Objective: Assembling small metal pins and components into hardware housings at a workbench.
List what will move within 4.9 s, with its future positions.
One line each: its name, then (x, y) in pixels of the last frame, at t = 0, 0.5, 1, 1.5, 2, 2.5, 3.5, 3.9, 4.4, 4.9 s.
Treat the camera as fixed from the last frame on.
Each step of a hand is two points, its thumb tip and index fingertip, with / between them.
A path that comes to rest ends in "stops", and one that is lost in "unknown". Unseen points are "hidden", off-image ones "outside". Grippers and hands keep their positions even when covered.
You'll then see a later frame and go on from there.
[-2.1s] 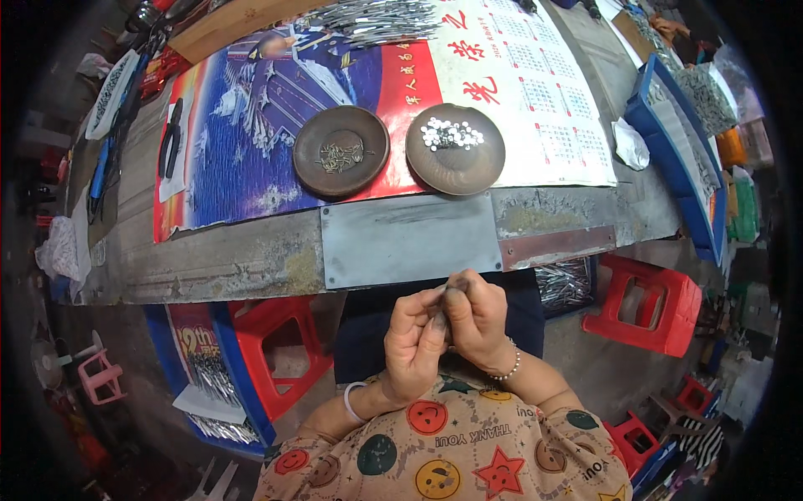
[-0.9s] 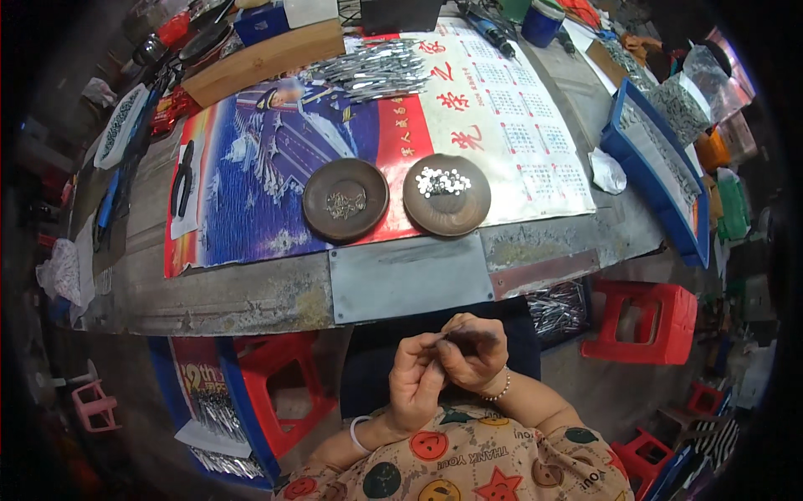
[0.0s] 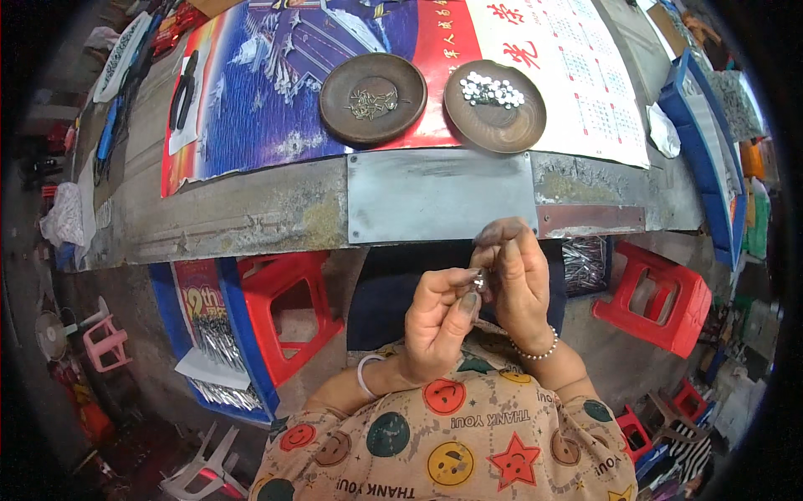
small steel nippers: (478, 281) (465, 272) (461, 270) (466, 273) (462, 269) (459, 273) (466, 272) (470, 273) (468, 272) (463, 270)
left hand: (471, 304)/(468, 272) (466, 296)/(463, 271) (451, 292)/(452, 274) (456, 292)/(457, 277) (451, 292)/(451, 270) (450, 297)/(448, 279) (452, 298)/(454, 270) (460, 296)/(457, 267) (454, 295)/(453, 261) (447, 291)/(447, 268)
right hand: (504, 245)/(483, 249) (461, 269)/(475, 269) (454, 276)/(466, 265) (461, 275)/(472, 266) (461, 276)/(467, 269) (462, 275)/(468, 271) (453, 272)/(471, 268) (473, 264)/(473, 268) (458, 283)/(472, 273) (452, 276)/(462, 270)

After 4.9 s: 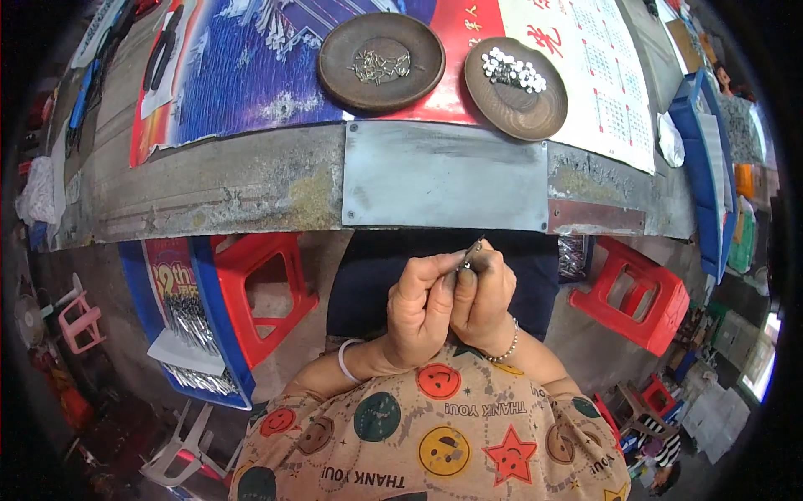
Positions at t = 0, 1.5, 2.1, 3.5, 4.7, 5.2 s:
small bunch of steel nippers: hidden hidden hidden outside (468, 6) (444, 1)
left hand: (447, 282)/(448, 258) (372, 317)/(354, 281) (202, 344)/(195, 337) outside outside (378, 213)/(391, 194)
right hand: (455, 267)/(465, 261) (467, 262)/(455, 240) (356, 312)/(366, 276) (446, 266)/(429, 258) (442, 267)/(437, 244) (480, 298)/(480, 276)

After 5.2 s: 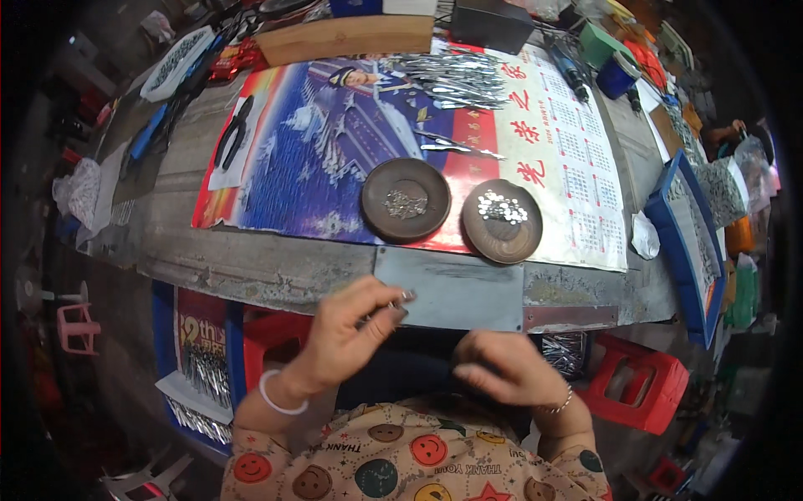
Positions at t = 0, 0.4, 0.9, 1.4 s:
small steel nippers: (397, 302) (411, 361) (414, 364) (424, 360)
left hand: (395, 313)/(405, 301) (410, 371)/(420, 354) (415, 372)/(426, 354) (423, 368)/(433, 351)
right hand: (462, 375)/(463, 361) (418, 218)/(423, 202) (418, 208)/(421, 196) (425, 195)/(427, 187)

